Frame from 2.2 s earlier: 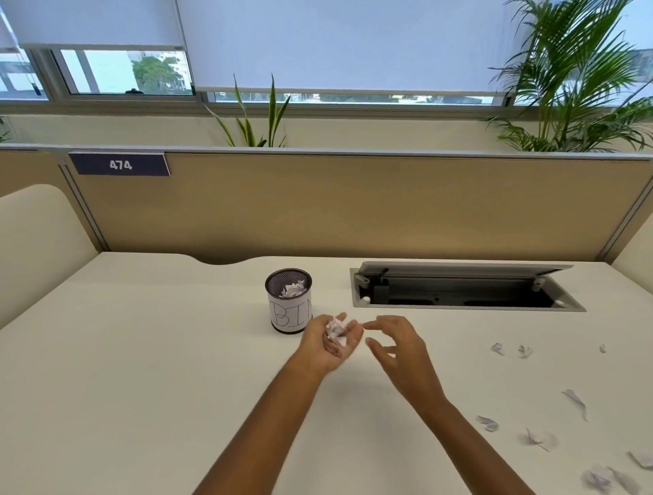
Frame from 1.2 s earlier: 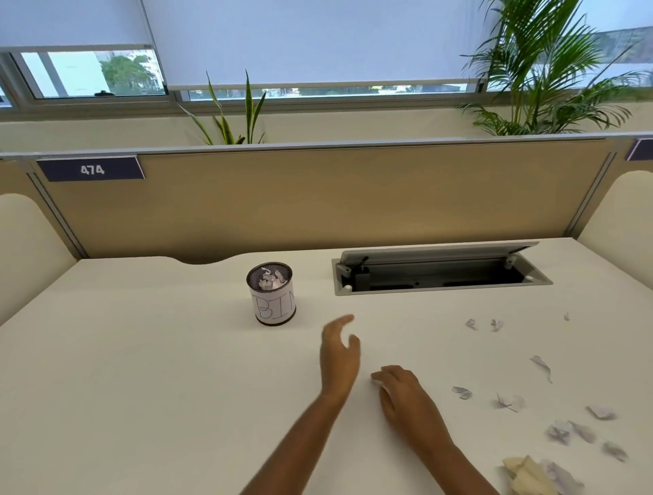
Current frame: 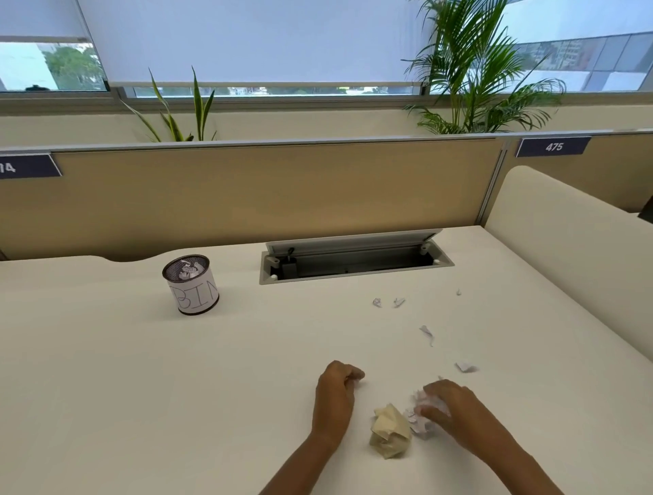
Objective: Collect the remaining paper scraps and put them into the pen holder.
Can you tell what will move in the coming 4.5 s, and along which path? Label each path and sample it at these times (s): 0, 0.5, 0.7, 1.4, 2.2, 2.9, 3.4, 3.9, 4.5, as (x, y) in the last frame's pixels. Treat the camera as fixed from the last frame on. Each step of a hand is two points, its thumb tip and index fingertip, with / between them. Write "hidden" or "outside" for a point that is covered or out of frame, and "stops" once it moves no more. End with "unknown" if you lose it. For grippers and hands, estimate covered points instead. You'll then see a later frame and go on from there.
crumpled white paper wad: (423, 413) (403, 396) (383, 363) (261, 343) (218, 299) (190, 270) hidden hidden hidden
curled white paper scrap: hidden (350, 375) (334, 367) hidden hidden hidden hidden hidden hidden
left hand: (343, 377)/(356, 373) (353, 380)/(358, 368) (335, 367)/(341, 357) (257, 330)/(269, 324) (182, 241)/(198, 252) (232, 288)/(245, 264) (239, 304)/(243, 292) (226, 291)/(241, 272) (197, 266)/(200, 252)
right hand: (414, 402)/(419, 387) (404, 392)/(394, 388) (375, 363)/(367, 354) (309, 344)/(302, 333) (279, 358)/(281, 356) (275, 356)/(278, 353) (274, 356)/(277, 354) (269, 356)/(270, 357) (275, 361)/(272, 366)

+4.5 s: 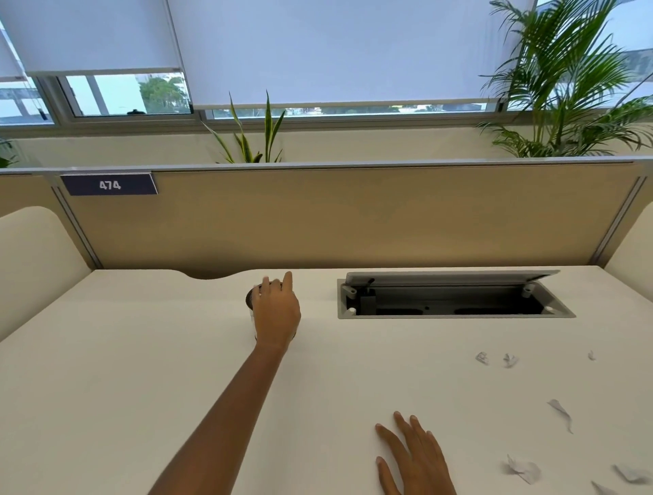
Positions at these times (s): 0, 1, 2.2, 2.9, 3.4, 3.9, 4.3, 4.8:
folded white paper scrap: (631, 475) (631, 475) (637, 477) (508, 405) (357, 383) (255, 267) hidden hidden
left hand: (283, 297)/(285, 281) (516, 462)/(510, 430) (561, 409)/(564, 412) (500, 403)/(532, 409) (350, 364)/(365, 363) (243, 268)/(261, 263) (283, 274)/(277, 279) (412, 359)/(401, 329)
right hand: (383, 436)/(367, 431) (597, 493)/(601, 451) (622, 477)/(613, 471) (509, 405)/(503, 397) (396, 409)/(387, 391) (377, 426)/(369, 455) (373, 416)/(372, 446) (424, 435)/(415, 414)

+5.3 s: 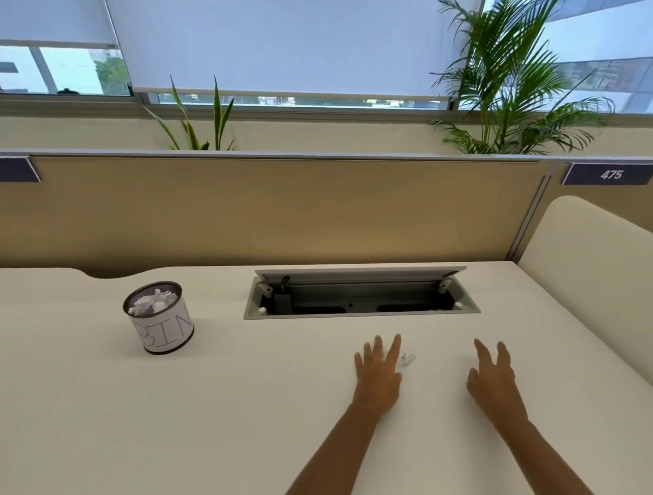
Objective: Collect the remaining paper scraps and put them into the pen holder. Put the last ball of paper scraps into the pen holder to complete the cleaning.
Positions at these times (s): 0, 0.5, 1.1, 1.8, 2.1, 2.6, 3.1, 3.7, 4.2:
small white paper scrap: (406, 360) (396, 362) (294, 372) (142, 387) hidden hidden hidden hidden hidden
tiny white paper bit: (471, 358) (457, 364) hidden hidden hidden hidden hidden hidden hidden
left hand: (394, 370)/(395, 333) (403, 367)/(403, 359) (319, 393)/(315, 410) (149, 381)/(145, 382) (97, 288)/(114, 284) (147, 279)/(150, 267) (186, 313)/(168, 297) (173, 393)/(168, 356) (228, 486)/outside
right hand: (478, 375)/(480, 343) (473, 373)/(461, 365) (314, 402)/(298, 397) (193, 432)/(215, 454) (194, 426)/(216, 445) (180, 427)/(209, 430) (180, 430)/(209, 426) (193, 426)/(215, 434) outside

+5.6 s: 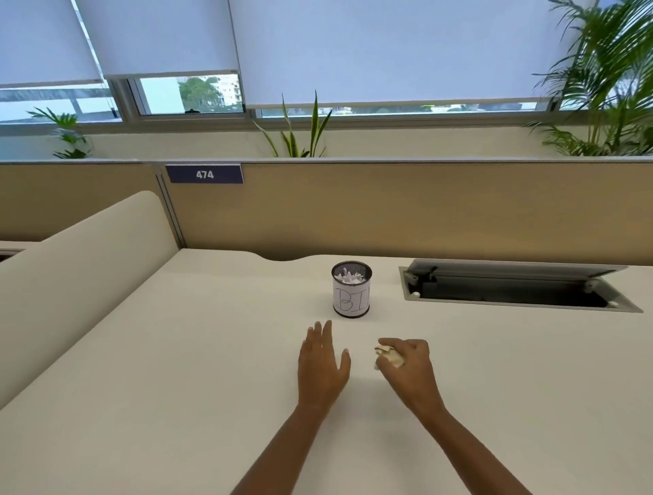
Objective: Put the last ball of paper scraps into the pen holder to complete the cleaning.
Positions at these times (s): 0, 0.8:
crumpled beige paper ball: (390, 356) (347, 266)
left hand: (343, 343)/(324, 313) (363, 284)/(337, 258)
right hand: (378, 359)/(378, 340) (349, 266)/(349, 263)

